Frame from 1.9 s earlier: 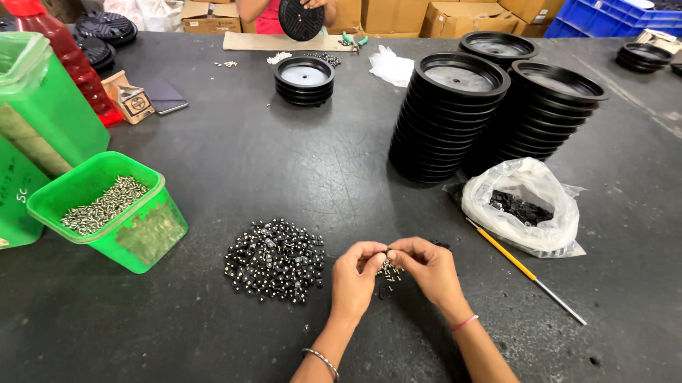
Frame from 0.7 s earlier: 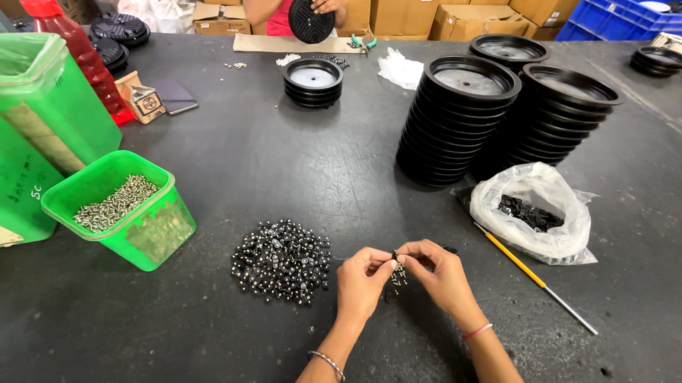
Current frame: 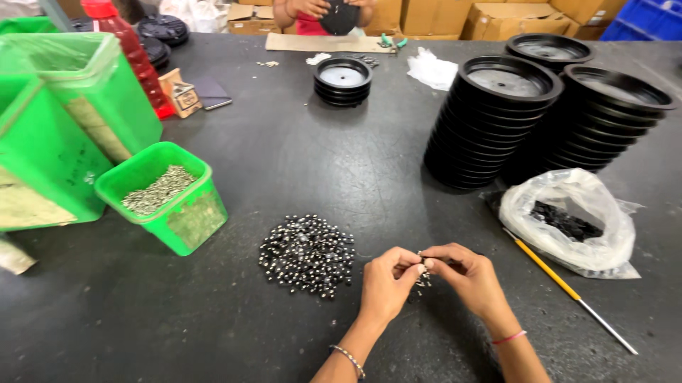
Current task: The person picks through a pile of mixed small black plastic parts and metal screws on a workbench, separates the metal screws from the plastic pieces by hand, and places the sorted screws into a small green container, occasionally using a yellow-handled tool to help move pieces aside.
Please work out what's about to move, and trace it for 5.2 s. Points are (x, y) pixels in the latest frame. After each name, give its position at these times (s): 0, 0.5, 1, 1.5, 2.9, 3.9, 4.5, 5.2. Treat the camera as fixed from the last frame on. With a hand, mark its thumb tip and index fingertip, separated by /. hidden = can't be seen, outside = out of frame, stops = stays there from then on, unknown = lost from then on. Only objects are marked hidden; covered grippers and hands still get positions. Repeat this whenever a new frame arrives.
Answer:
left hand: (420, 265)/(418, 262) (416, 264)/(415, 261) (408, 264)/(406, 258) (326, 251)/(322, 242) (394, 258)/(397, 251) (396, 260)/(399, 256) (391, 252)/(393, 249) (400, 262)/(399, 257)
right hand: (432, 264)/(426, 256) (428, 264)/(423, 256) (430, 264)/(426, 250) (452, 247)/(455, 241) (425, 253)/(422, 245) (411, 266)/(408, 255) (431, 280)/(427, 271) (424, 262)/(419, 253)

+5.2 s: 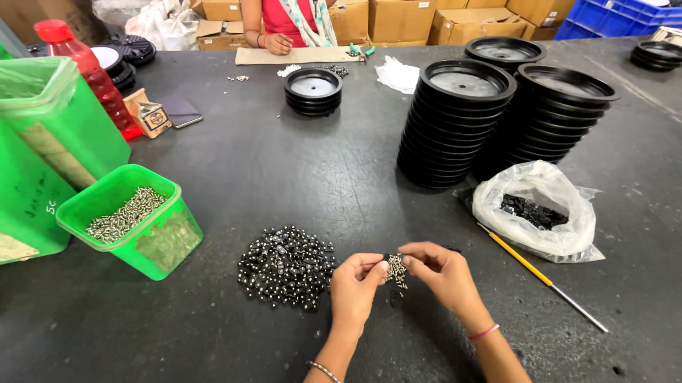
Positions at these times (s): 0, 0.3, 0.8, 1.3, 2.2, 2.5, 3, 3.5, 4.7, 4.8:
small black plastic piece: (386, 257) (389, 258) (391, 260) (397, 266) (340, 253) hidden hidden hidden hidden hidden
left hand: (386, 264)/(384, 258) (387, 264)/(385, 260) (389, 266)/(388, 262) (393, 271)/(393, 266) (333, 255)/(333, 249) (316, 257)/(310, 249) (367, 265)/(363, 260) (385, 266)/(382, 259) (376, 263)/(374, 257) (376, 262)/(373, 255)
right hand: (409, 262)/(403, 253) (403, 263)/(399, 256) (399, 265)/(397, 258) (404, 268)/(399, 261) (435, 249)/(432, 237) (444, 253)/(446, 245) (434, 261)/(435, 255) (422, 250)/(418, 241) (407, 255)/(407, 251) (401, 258)/(402, 252)

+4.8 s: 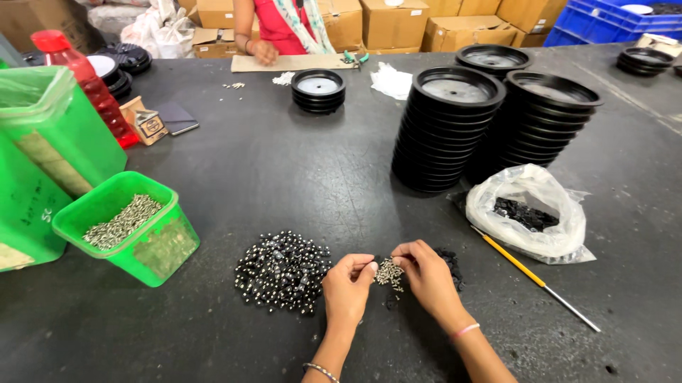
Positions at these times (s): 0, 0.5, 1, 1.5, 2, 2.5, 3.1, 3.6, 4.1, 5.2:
small black plastic piece: (376, 260) (380, 259) (381, 261) (387, 261) (353, 248) (364, 250) (383, 257) (383, 259) (372, 259) hidden
left hand: (374, 265)/(371, 258) (377, 264)/(375, 259) (377, 265)/(376, 261) (385, 266)/(386, 261) (350, 250)/(351, 246) (363, 257)/(364, 248) (382, 262)/(382, 259) (381, 265)/(381, 261) (366, 263)/(363, 259) (364, 262)/(367, 261)
right hand: (399, 260)/(399, 254) (388, 263)/(391, 258) (388, 263)/(391, 257) (396, 263)/(392, 258) (378, 281)/(373, 271) (383, 269)/(380, 262) (391, 259)/(390, 254) (391, 263)/(385, 252) (411, 254)/(406, 236) (411, 256)/(410, 244)

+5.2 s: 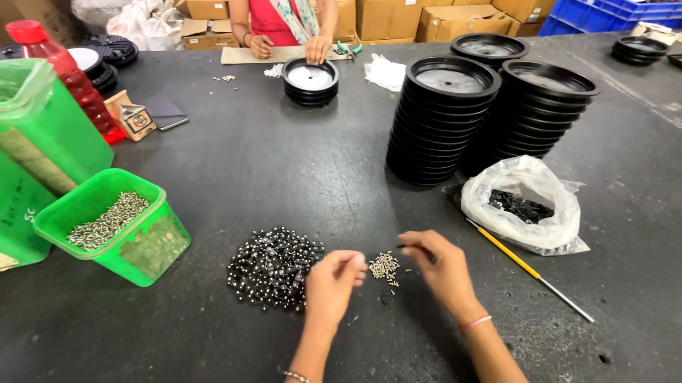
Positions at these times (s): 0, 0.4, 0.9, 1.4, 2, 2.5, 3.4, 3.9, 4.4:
left hand: (359, 258)/(362, 257) (369, 264)/(369, 257) (368, 262)/(368, 254) (370, 263)/(369, 255) (375, 265)/(375, 259) (376, 266)/(378, 262) (372, 261)/(374, 252) (382, 265)/(381, 260) (381, 268)/(382, 263)
right hand: (407, 251)/(405, 239) (407, 253)/(402, 241) (399, 263)/(396, 255) (394, 258)/(397, 255) (387, 265)/(386, 259) (388, 266)/(385, 258) (399, 277)/(396, 270) (395, 264)/(391, 256) (394, 267)/(390, 256)

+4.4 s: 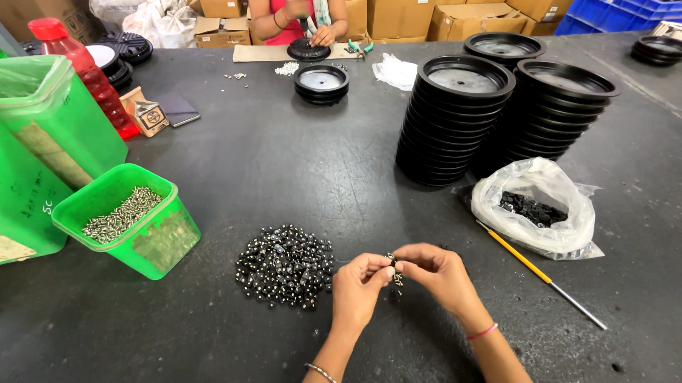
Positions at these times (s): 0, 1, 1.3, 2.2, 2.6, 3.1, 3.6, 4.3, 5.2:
small black plastic piece: hidden hidden hidden hidden (394, 263) (379, 252) (382, 256) (388, 258) (379, 250)
left hand: (390, 269)/(390, 263) (352, 257)/(344, 242) (338, 252)/(334, 249) (383, 262)/(379, 255) (392, 265)/(390, 258) (376, 256)/(374, 251) (380, 261)/(378, 254) (387, 265)/(386, 260) (378, 255)/(378, 252)
right hand: (403, 267)/(399, 257) (451, 242)/(452, 236) (464, 240)/(464, 235) (443, 249)/(448, 244) (403, 264)/(400, 257) (413, 284)/(407, 278) (408, 283)/(405, 275) (399, 263)/(397, 256) (410, 273)/(406, 266)

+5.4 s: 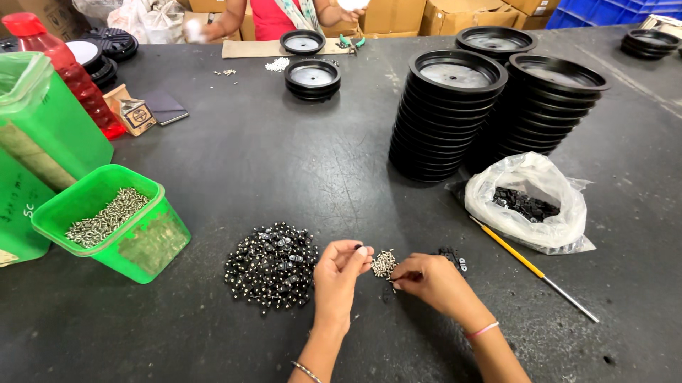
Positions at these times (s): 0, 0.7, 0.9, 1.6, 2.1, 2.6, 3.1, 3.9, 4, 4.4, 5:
small black plastic piece: (359, 246) (380, 256) (386, 259) (387, 261) (385, 254) (380, 255) (379, 255) (383, 256) (383, 256) (387, 258) (389, 259)
left hand: (361, 251)/(361, 247) (378, 264)/(377, 258) (383, 266)/(381, 260) (384, 268)/(384, 262) (378, 262)/(378, 258) (376, 259)/(378, 252) (376, 260)/(377, 253) (382, 263)/(382, 258) stops
right hand: (398, 286)/(396, 278) (396, 264)/(394, 256) (395, 263)/(394, 255) (397, 265)/(391, 256) (397, 261)/(397, 251) (402, 256)/(398, 249) (401, 258)/(396, 249) (393, 262)/(390, 256) (393, 262)/(390, 256) (396, 264)/(390, 253) (399, 265)/(391, 255)

